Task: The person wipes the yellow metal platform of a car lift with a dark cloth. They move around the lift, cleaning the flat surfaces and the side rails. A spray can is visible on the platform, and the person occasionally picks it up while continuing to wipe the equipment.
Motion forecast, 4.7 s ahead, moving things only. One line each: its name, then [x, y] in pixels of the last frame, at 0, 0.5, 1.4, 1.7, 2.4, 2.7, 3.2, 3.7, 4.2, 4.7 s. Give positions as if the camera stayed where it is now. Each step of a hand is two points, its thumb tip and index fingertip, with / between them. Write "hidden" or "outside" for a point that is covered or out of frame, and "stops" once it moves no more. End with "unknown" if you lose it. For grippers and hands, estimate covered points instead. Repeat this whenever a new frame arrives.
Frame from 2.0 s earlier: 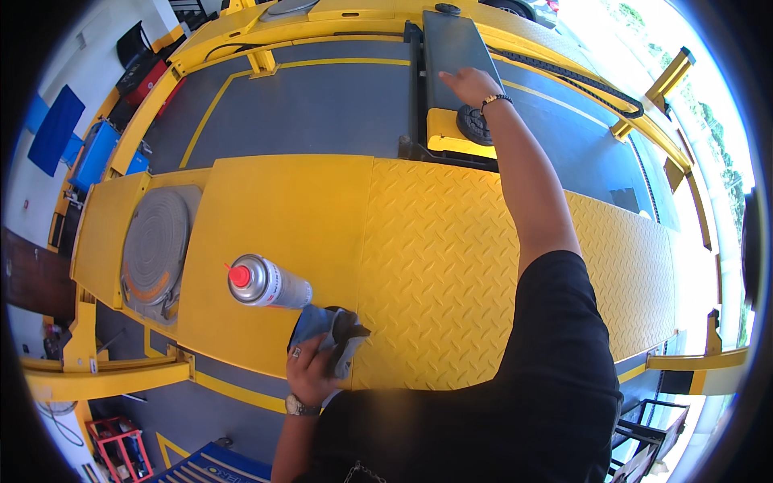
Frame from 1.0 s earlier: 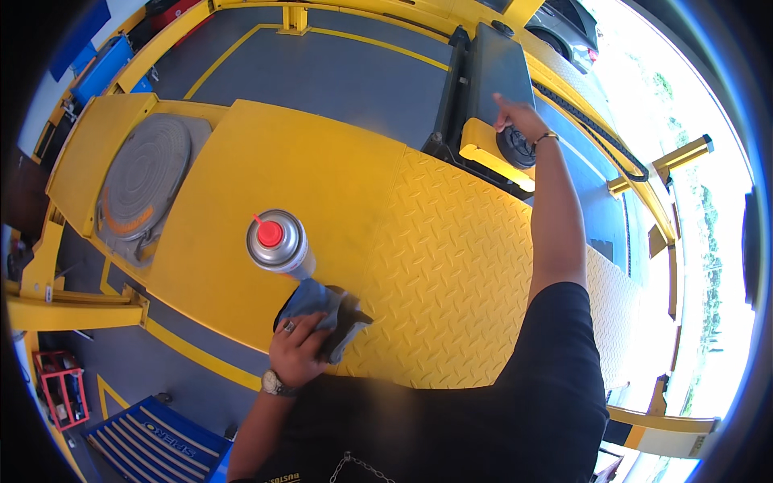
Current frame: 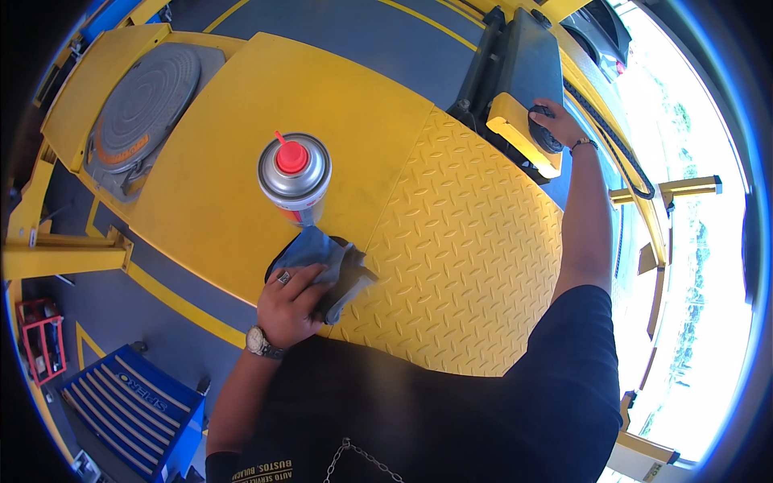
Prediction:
spray can with red nozzle: [296, 179] [296, 179] [296, 179] [296, 179] [296, 179] [296, 179] [296, 179] [296, 179] [296, 179] [247, 186]
gray-blue cloth: [318, 266] [315, 266] [313, 265] [309, 264] [315, 263] [312, 262] [310, 262] [320, 256] [242, 313] [208, 376]
black cloth: [348, 272] [347, 269] [343, 267] [339, 263] [344, 260] [338, 257] [335, 255] [346, 244] [245, 282] hidden
left hand: [312, 304]/[326, 283] [312, 303]/[324, 283] [311, 298]/[316, 281] [315, 296]/[315, 280] [318, 295]/[317, 278] [318, 294]/[314, 277] [319, 294]/[315, 274] [330, 292]/[326, 268] [257, 326]/[247, 314] [218, 382]/[211, 378]
right hand: [533, 109]/[539, 104] [539, 98]/[553, 107] [536, 104]/[548, 114] [534, 108]/[542, 114] [534, 114]/[543, 114] [530, 112]/[544, 114] [530, 109]/[544, 121] [532, 113]/[547, 123] [521, 108]/[541, 109] [233, 205]/[241, 145]

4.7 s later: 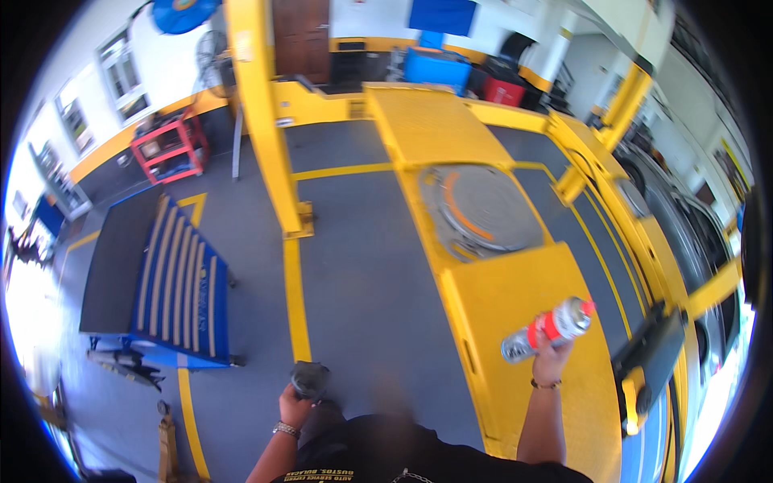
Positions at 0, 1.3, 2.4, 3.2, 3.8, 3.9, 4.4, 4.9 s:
spray can with red nozzle: [547, 331] [138, 187] [184, 119] [257, 81] [313, 67] [343, 64] [408, 97] [403, 82]
gray-blue cloth: [309, 380] [139, 252] [176, 139] [261, 84] [314, 85] [327, 82] [388, 76] [425, 74]
black cloth: hidden hidden hidden hidden hidden hidden [372, 74] [408, 72]
left hand: [312, 392]/[309, 384] [145, 253]/[137, 253] [178, 139]/[179, 138] [257, 84]/[262, 86] [311, 82]/[314, 84] [327, 79]/[329, 81] [391, 71]/[390, 78] [426, 70]/[430, 75]
right hand: [539, 333]/[555, 309] [148, 196]/[139, 197] [187, 121]/[185, 122] [252, 89]/[261, 83] [306, 72]/[322, 72] [338, 66]/[354, 68] [411, 92]/[412, 95] [398, 78]/[401, 83]

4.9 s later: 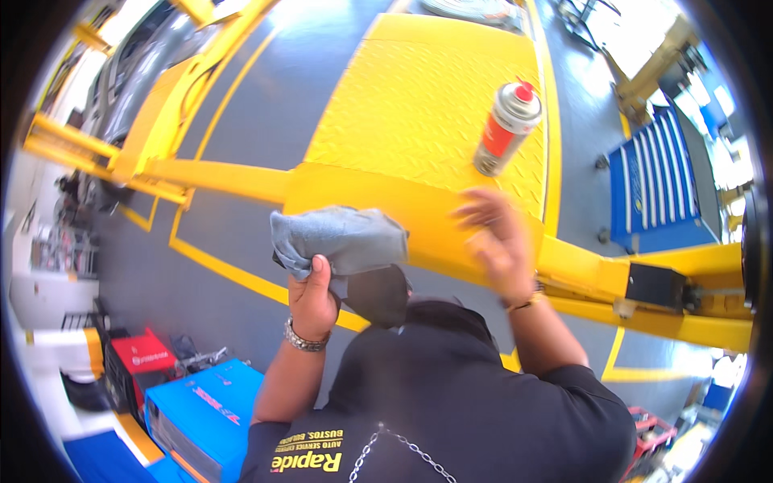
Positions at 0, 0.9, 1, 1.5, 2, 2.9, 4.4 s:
gray-blue cloth: [338, 242] [319, 175] [314, 169] [325, 178] [327, 174] [194, 243] [312, 194]
black cloth: [377, 295] [424, 236] [472, 252] [490, 257] [424, 236] [350, 215] [349, 211]
left hand: [316, 260]/[327, 229] [295, 166]/[307, 162] [285, 161]/[297, 159] [296, 164]/[317, 156] [289, 172]/[307, 160] [170, 249]/[182, 228] [321, 223]/[330, 188]
right hand: [460, 236]/[476, 188] [399, 245]/[418, 223] [441, 254]/[459, 234] [450, 257]/[473, 239] [409, 258]/[415, 232] [340, 235]/[346, 199] [334, 229]/[353, 201]

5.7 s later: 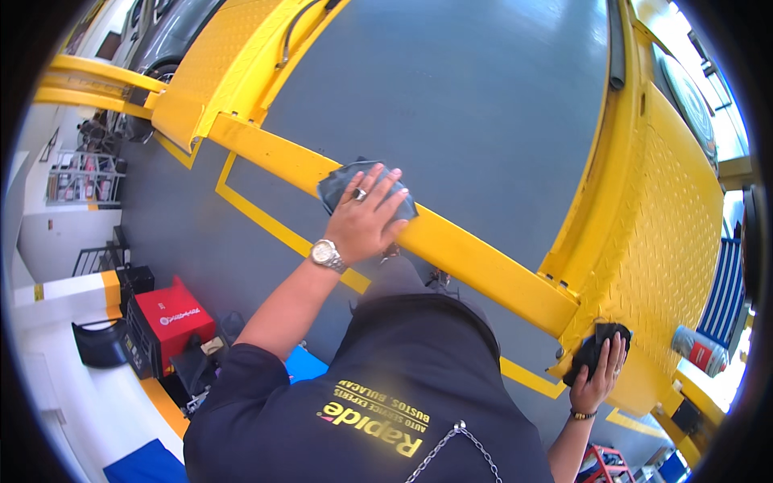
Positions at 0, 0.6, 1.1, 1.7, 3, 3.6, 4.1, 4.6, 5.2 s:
gray-blue cloth: [366, 194] [248, 139] [298, 179] [300, 157] [262, 143] [244, 138] [243, 205] [269, 188] [280, 248]
black cloth: [598, 354] [606, 361] [600, 363] [560, 321] [460, 244] [304, 150] [250, 130] [394, 200] [556, 290]
left hand: [400, 221]/[402, 193] [261, 145]/[261, 125] [306, 191]/[308, 163] [318, 161]/[321, 141] [264, 150]/[263, 128] [237, 136]/[241, 132] [252, 189]/[256, 185] [250, 182]/[262, 165] [258, 232]/[278, 222]
right hand: [588, 364]/[609, 339] [595, 372]/[618, 346] [591, 375]/[613, 350] [547, 331]/[568, 305] [452, 253]/[475, 228] [296, 172]/[295, 129] [237, 143]/[242, 112] [373, 197]/[393, 165] [546, 272]/[570, 263]

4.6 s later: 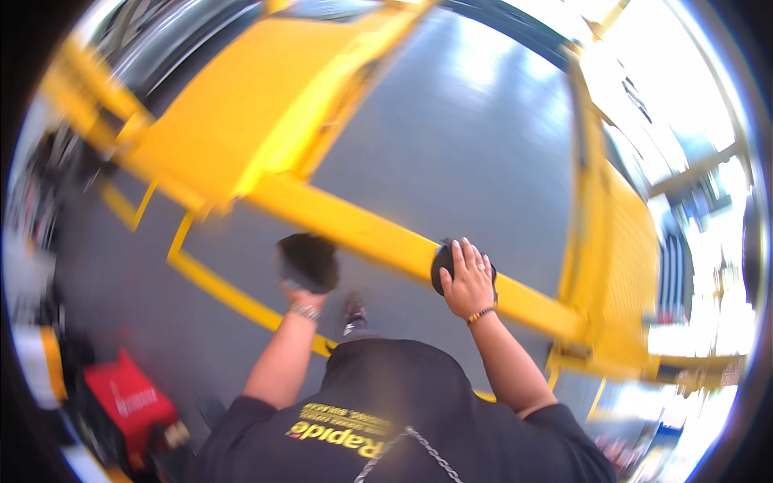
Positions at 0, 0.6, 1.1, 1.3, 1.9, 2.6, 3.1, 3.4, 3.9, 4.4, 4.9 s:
gray-blue cloth: [308, 262] [345, 327] [401, 322] [433, 304] [586, 264] [581, 178] [580, 194] [569, 288] [583, 197] [586, 172] [575, 126]
black cloth: [463, 270] [561, 314] [476, 298] [485, 313] [619, 337] [596, 344] [594, 342] [596, 342] [596, 341] [595, 350] [598, 351]
left hand: [282, 253]/[300, 235] [317, 312]/[346, 299] [376, 295]/[413, 295] [413, 276]/[442, 285] [586, 262]/[580, 254] [583, 183]/[579, 181] [584, 199]/[575, 189] [573, 286]/[564, 267] [584, 198]/[575, 189] [592, 175]/[587, 165] [576, 129]/[575, 125]
right hand: [444, 269]/[457, 242] [554, 304]/[565, 294] [474, 296]/[470, 285] [505, 308]/[491, 305] [625, 346]/[627, 339] [602, 348]/[598, 344] [601, 345]/[598, 343] [603, 345]/[599, 341] [605, 343]/[602, 337] [601, 352]/[603, 348] [604, 357]/[603, 355]

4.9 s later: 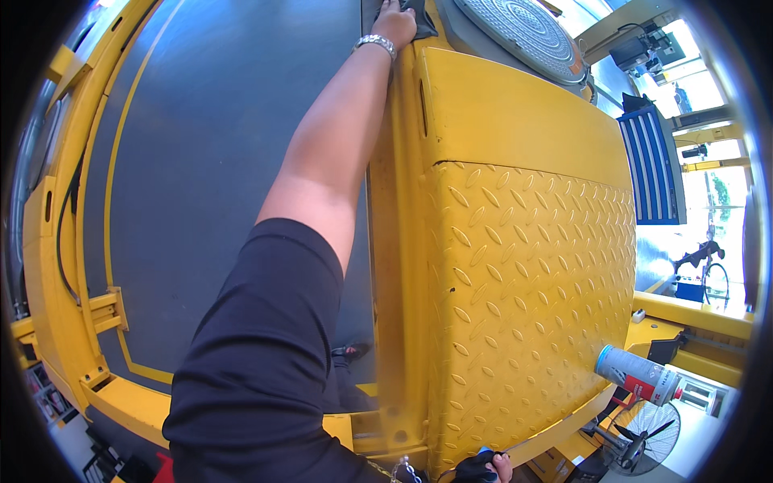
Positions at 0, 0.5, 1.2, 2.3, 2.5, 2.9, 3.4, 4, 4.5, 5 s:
gray-blue cloth: [408, 17] [426, 298] [408, 365] [300, 330] [323, 305] [387, 106] [385, 121] [376, 231] [390, 82] [384, 129]
black cloth: [476, 467] [476, 461] [468, 457] [466, 453] [462, 457] [462, 461] [462, 463] stops
left hand: [411, 21]/[409, 15] [435, 310]/[426, 272] [411, 356]/[415, 336] [296, 335]/[301, 308] [316, 312]/[312, 263] [373, 132]/[378, 102] [388, 157]/[398, 141] [387, 219]/[384, 212] [391, 94]/[394, 89] [399, 161]/[404, 145]
right hand: outside/[490, 467] [486, 472]/[492, 453] [482, 463]/[490, 447] [478, 458]/[487, 444] [473, 461]/[483, 448] [467, 466]/[478, 452] [466, 472]/[476, 456] [468, 469]/[479, 455] [463, 474]/[476, 457] [463, 476]/[477, 459]

